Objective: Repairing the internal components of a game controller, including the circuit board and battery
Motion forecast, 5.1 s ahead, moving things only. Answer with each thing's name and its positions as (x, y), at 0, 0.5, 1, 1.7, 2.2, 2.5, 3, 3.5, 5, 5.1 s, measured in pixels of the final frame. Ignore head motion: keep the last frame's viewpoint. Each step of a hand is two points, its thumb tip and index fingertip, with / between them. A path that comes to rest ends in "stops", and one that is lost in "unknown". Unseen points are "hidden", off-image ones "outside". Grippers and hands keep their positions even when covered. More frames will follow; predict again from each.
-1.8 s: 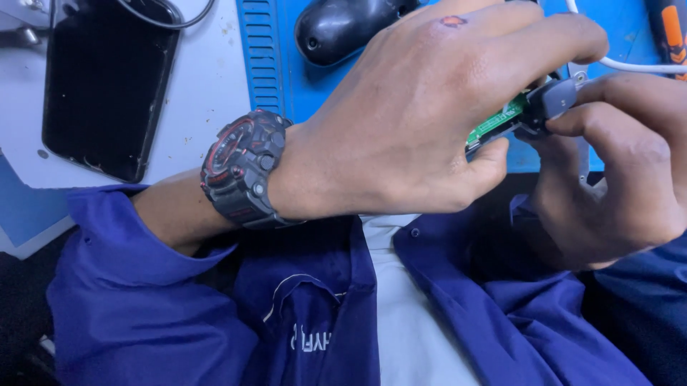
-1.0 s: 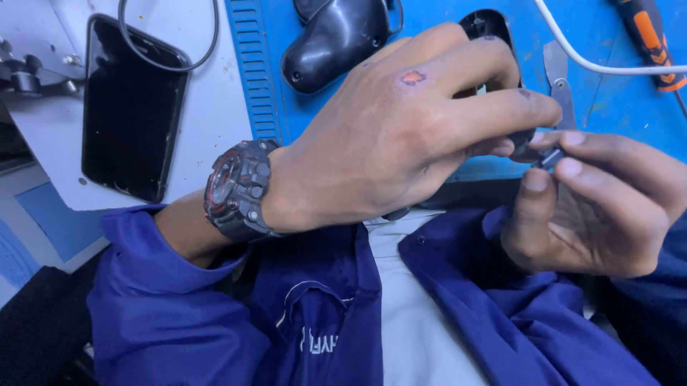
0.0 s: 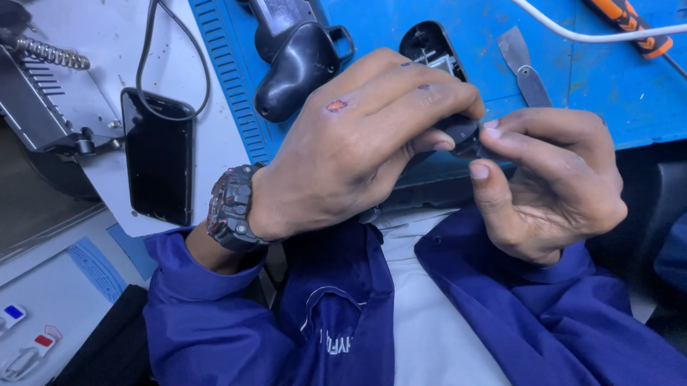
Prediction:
opened game controller with circuit board: (440, 73) (449, 76) (436, 110) (416, 108) (419, 93) (419, 96) (384, 76) (383, 84) (431, 91) (433, 90)
small dark trigger button: (480, 144) (480, 143) (493, 149) (488, 146) (582, 143) hidden hidden hidden hidden hidden
left hand: (456, 136)/(474, 109) (458, 127)/(477, 117) (434, 120)/(451, 72) (448, 186)/(431, 135) (453, 182)/(420, 122) (450, 193)/(411, 109) (388, 102)/(394, 106) (379, 111)/(395, 105) (442, 89)/(415, 104) (440, 89)/(413, 112)
right hand: (478, 159)/(492, 135) (481, 157)/(494, 139) (495, 162)/(509, 151) (494, 160)/(502, 153) (623, 151)/(589, 133) (578, 175)/(566, 183) (521, 178)/(494, 188) (494, 163)/(474, 158) (491, 178)/(486, 136) (489, 171)/(484, 135)

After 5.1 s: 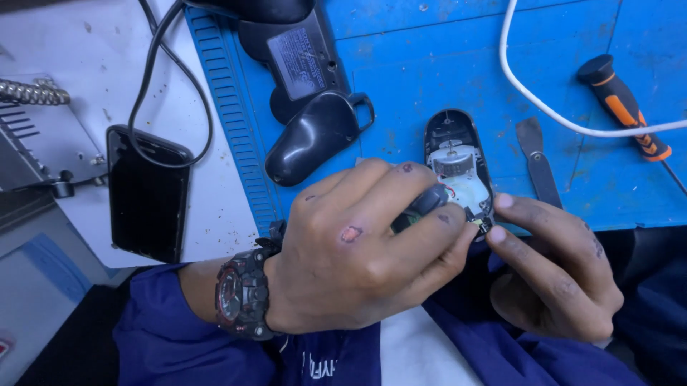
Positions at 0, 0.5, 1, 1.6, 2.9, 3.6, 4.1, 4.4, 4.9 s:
opened game controller with circuit board: (454, 188) (472, 186) (457, 202) (431, 201) (428, 204) (417, 198) (405, 220) (409, 218) (409, 215)
flat metal pry tool: (539, 168) (539, 168) (539, 168) (539, 168) (571, 263) (584, 284) (593, 298) (567, 304) (587, 283)
left hand: (470, 210)/(439, 224) (502, 214)/(465, 235) (488, 284)/(457, 221) (424, 250)/(419, 213) (422, 253)/(418, 224) (412, 243)/(402, 223) (393, 238)/(426, 235) (401, 238)/(430, 228) (401, 237)/(431, 227)
right hand: (498, 268)/(496, 229) (538, 248)/(495, 229) (526, 232)/(506, 238) (598, 167)/(568, 149) (609, 304)/(663, 339) outside (587, 325)/(536, 269) (557, 356)/(553, 305) (569, 278)/(523, 234)

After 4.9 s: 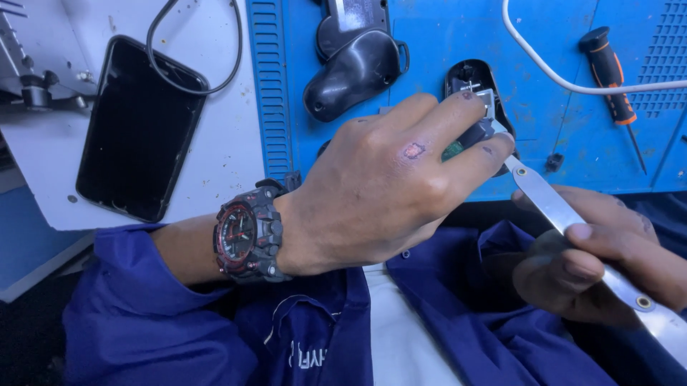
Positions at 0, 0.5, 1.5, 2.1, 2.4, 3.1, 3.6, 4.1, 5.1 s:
opened game controller with circuit board: (480, 127) (483, 127) (489, 125) (491, 125) (486, 121) (492, 120) (503, 129) (498, 130) (507, 127)
flat metal pry tool: (580, 234) (586, 261) (591, 243) (589, 256) (580, 252) (668, 223) (630, 248) (638, 251) (675, 266)
left hand: (470, 148)/(500, 137) (481, 152)/(505, 142) (480, 145)/(512, 137) (474, 142)/(507, 138) (486, 138)/(499, 144) (478, 138)/(502, 142) (490, 157)/(522, 148) (483, 157)/(513, 152) (500, 160)/(524, 151)
right hand: (572, 224)/(523, 196) (582, 259)/(528, 222) (628, 269)/(594, 234) (681, 247)/(610, 207) (617, 261)/(610, 227) (648, 231)/(663, 215) (591, 225)/(584, 208) (562, 208)/(562, 192) (628, 243)/(623, 234)

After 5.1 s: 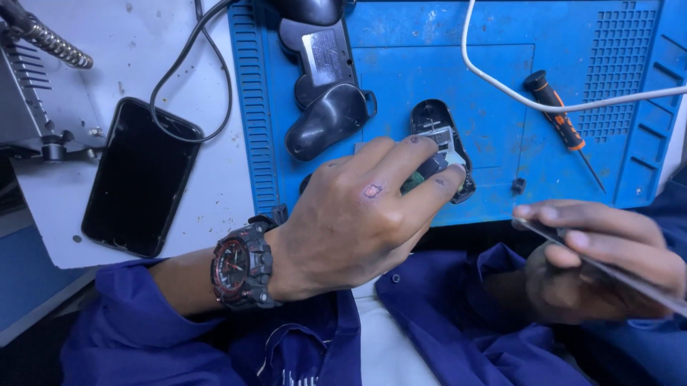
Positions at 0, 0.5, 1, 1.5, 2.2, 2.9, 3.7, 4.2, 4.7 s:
opened game controller with circuit board: (439, 155) (441, 154) (437, 157) (442, 156) (439, 156) (427, 153) (415, 144) (414, 144) (409, 143)
small dark trigger button: (518, 186) (518, 186) (518, 186) (518, 186) (507, 210) (465, 197) (463, 190) stops
flat metal pry tool: (606, 268) (566, 261) (593, 235) (491, 119) stops
left hand: (437, 183)/(455, 174) (431, 181)/(455, 170) (430, 183)/(451, 170) (442, 188)/(456, 175) (432, 182)/(451, 171) (434, 181)/(435, 166) (425, 169)/(428, 171) (423, 166)/(424, 174) (419, 169)/(416, 175)
right hand: (558, 249)/(560, 242) (494, 223)/(511, 220) (600, 238)/(558, 203) (553, 166)/(555, 172) (496, 210)/(535, 202) (453, 207)/(471, 201) (455, 202)/(461, 194) (456, 201)/(464, 196) (458, 196)/(471, 190)

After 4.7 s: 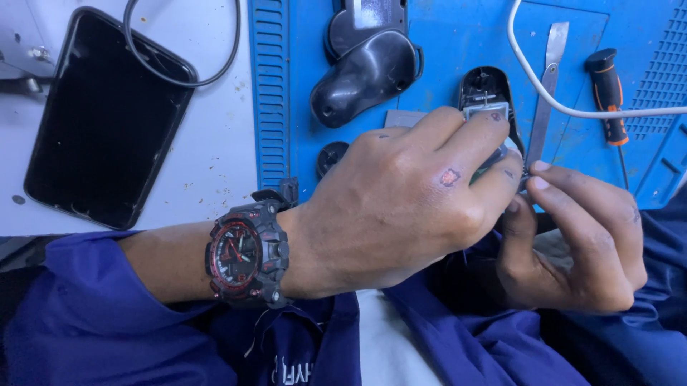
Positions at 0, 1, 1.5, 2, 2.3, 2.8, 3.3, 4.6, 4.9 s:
opened game controller with circuit board: (491, 120) (499, 123) (518, 131) (517, 130) (501, 130) (502, 128) (493, 109) (486, 113) (485, 110)
small dark trigger button: (524, 182) (528, 181) (533, 182) (535, 180) (530, 175) (533, 168) hidden hidden hidden
left hand: (500, 155)/(489, 162) (492, 161)/(499, 159) (518, 163)/(524, 146) (510, 169)/(523, 151) (481, 164)/(513, 153) (475, 166)/(503, 159) (506, 156)/(515, 151) (491, 159)/(491, 166) (495, 155)/(491, 164)
right hand: (522, 189)/(538, 183) (520, 197)/(552, 185) (525, 183)/(554, 177) (509, 198)/(559, 186) (529, 184)/(538, 184) (544, 183)/(533, 180) (538, 174)/(530, 175) (528, 177)/(530, 181) (523, 182)/(526, 182)

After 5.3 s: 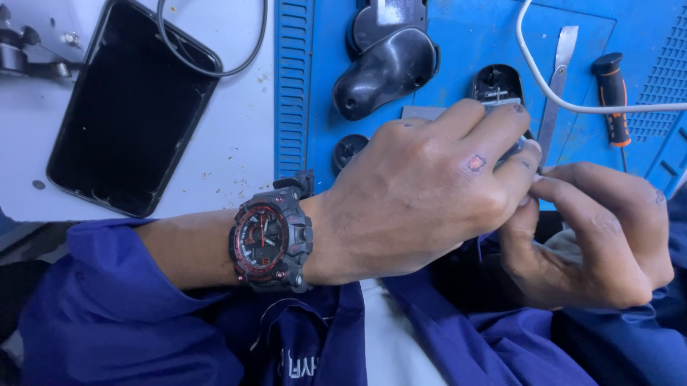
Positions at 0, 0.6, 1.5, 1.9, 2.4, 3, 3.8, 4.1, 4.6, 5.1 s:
opened game controller with circuit board: (500, 105) (500, 104) (503, 113) (496, 99) (495, 97) (489, 95) (486, 96) stops
small dark trigger button: hidden hidden (535, 176) (541, 179) (547, 184) hidden hidden hidden hidden hidden
left hand: (509, 145)/(507, 155) (498, 138)/(499, 160) (501, 155)/(497, 167) (505, 138)/(495, 160) (497, 134)/(487, 162) (483, 132)/(482, 168) (478, 131)/(477, 176) (483, 131)/(481, 173) (484, 129)/(484, 162) (474, 131)/(471, 182)
right hand: (538, 180)/(539, 178) (547, 173)/(538, 176) (531, 178)/(538, 180) (530, 184)/(540, 184) (534, 180)/(566, 194) (524, 168)/(543, 177) (517, 172)/(546, 171) (525, 169)/(539, 183) (515, 176)/(539, 183) (498, 177)/(531, 181)

